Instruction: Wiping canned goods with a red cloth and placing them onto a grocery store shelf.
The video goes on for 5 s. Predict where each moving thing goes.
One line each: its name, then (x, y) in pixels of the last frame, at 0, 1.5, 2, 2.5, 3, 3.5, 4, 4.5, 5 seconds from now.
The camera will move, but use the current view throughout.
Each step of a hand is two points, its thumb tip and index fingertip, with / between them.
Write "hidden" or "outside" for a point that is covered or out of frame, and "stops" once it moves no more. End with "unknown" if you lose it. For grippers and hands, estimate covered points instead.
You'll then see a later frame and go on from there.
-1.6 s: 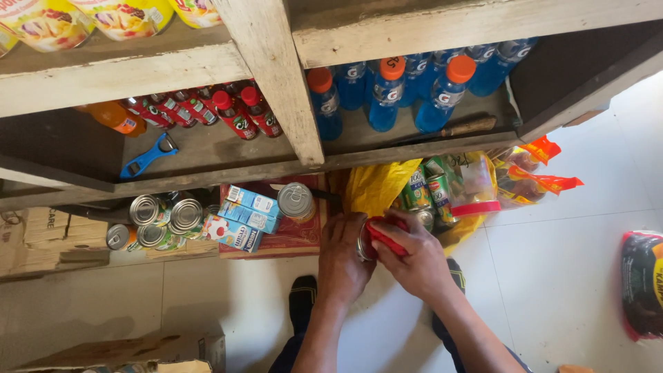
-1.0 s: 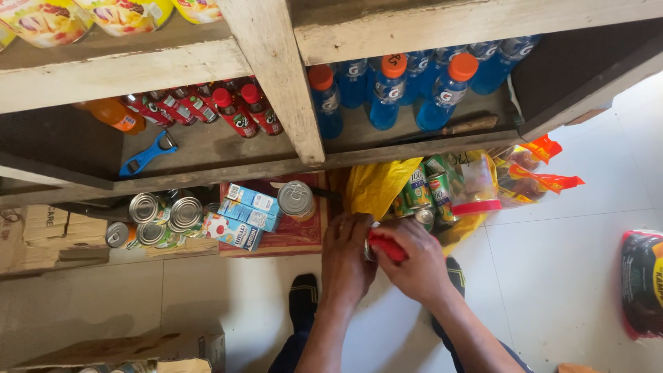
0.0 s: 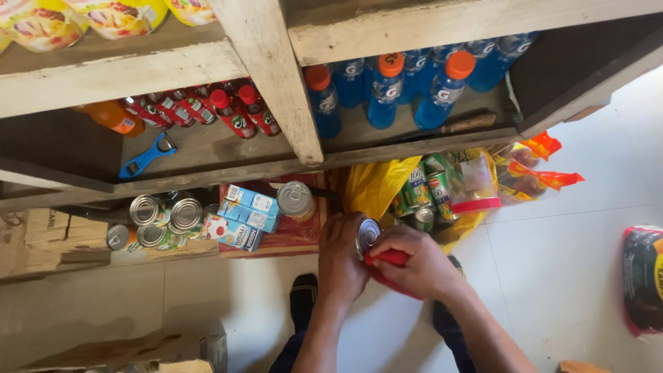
red cloth: (391, 263) (399, 235) (399, 241) (422, 223) (391, 236) (378, 254) (390, 252) (382, 257) (387, 254)
left hand: (374, 253)/(367, 219) (384, 243)/(383, 218) (381, 246)/(376, 215) (389, 253)/(371, 215) (338, 221)/(359, 213) (339, 221)/(362, 229) (333, 221)/(361, 227) (325, 221)/(346, 220) (343, 221)/(363, 224)
right hand: (373, 265)/(371, 256) (385, 235)/(384, 224) (383, 243)/(384, 228) (406, 219)/(413, 209) (384, 250)/(391, 215) (372, 264)/(366, 233) (386, 246)/(389, 222) (376, 249)/(378, 222) (390, 235)/(393, 207)

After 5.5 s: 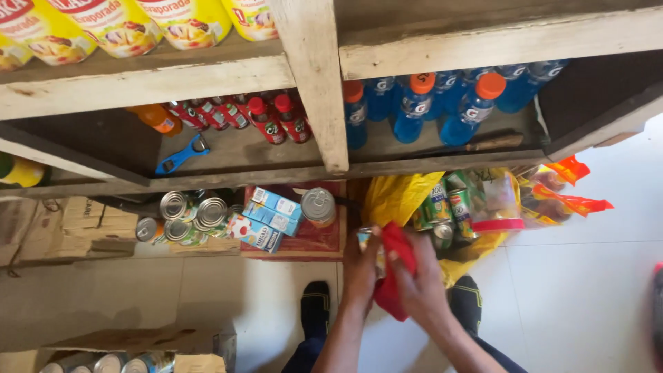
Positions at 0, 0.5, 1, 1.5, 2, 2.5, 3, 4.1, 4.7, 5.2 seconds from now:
left hand: (376, 232)/(378, 231) (360, 227)/(378, 233) (361, 230)/(375, 232) (368, 233)/(384, 227) (368, 228)/(376, 227) (364, 232)/(377, 243) (368, 234)/(381, 232) (365, 236)/(380, 234) (356, 232)/(377, 224) (360, 233)/(380, 224)
right hand: (394, 258)/(395, 230) (399, 265)/(402, 236) (393, 266)/(398, 238) (409, 241)/(409, 221) (396, 249)/(407, 232) (398, 252)/(407, 237) (407, 249)/(413, 238) (395, 262)/(404, 245) (394, 266)/(406, 249) (396, 268)/(403, 245)

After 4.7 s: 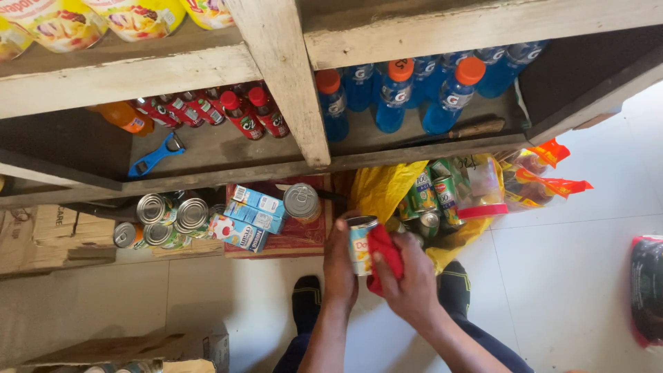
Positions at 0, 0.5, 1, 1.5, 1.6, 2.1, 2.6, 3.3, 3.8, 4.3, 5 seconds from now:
red cloth: (383, 257) (385, 253) (387, 268) (387, 260) (377, 260) (381, 264) (390, 271) (381, 257) (382, 263) (381, 255) (400, 247)
light blue and white Doreen milk can: (362, 246) (365, 246) (368, 247) (368, 248) (362, 243) (361, 244) (370, 248) (361, 245) (360, 244) (363, 243) (375, 252)
left hand: (339, 224)/(360, 215) (343, 225)/(363, 215) (349, 224)/(365, 218) (348, 222)/(367, 229) (345, 221)/(360, 217) (346, 221)/(360, 217) (343, 225)/(367, 212) (344, 221)/(362, 229) (335, 223)/(359, 232) (343, 220)/(361, 233) (364, 227)/(377, 225)
right hand: (378, 257)/(389, 239) (380, 259)/(386, 235) (390, 239)/(394, 224) (386, 246)/(393, 225) (370, 263)/(380, 238) (375, 258)/(385, 234) (400, 229)/(393, 218) (377, 257)/(389, 231) (378, 255)/(392, 231) (376, 257)/(391, 233) (394, 236)/(404, 221)

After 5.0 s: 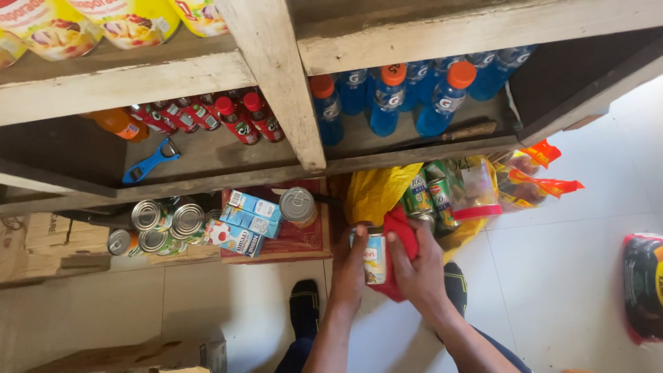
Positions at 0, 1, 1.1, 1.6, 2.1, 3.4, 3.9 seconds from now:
red cloth: (397, 250) (394, 269) (394, 267) (388, 265) (386, 265) (400, 262) (400, 258)
left hand: (361, 231)/(373, 229) (342, 230)/(361, 225) (342, 229)/(367, 228) (360, 234)/(364, 226) (355, 234)/(365, 226) (363, 245)/(378, 231) (357, 236)/(373, 229)
right hand: (390, 239)/(400, 224) (398, 228)/(397, 226) (395, 231)/(394, 230) (388, 242)/(389, 228) (385, 244)/(387, 231) (401, 231)/(400, 224) (402, 230)/(402, 221)

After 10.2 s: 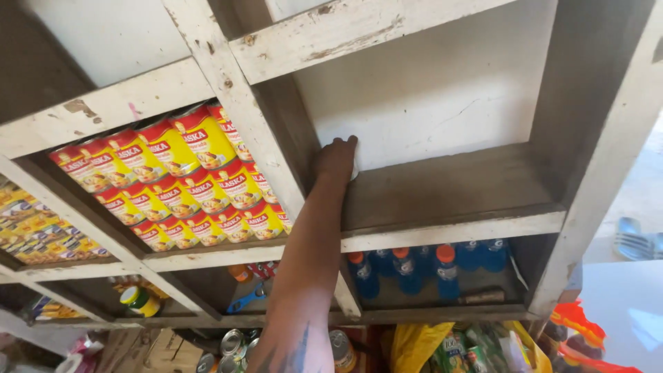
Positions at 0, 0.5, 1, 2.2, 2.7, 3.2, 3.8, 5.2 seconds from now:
left hand: (346, 157)/(352, 142) (362, 274)/(368, 237) outside outside outside outside outside outside

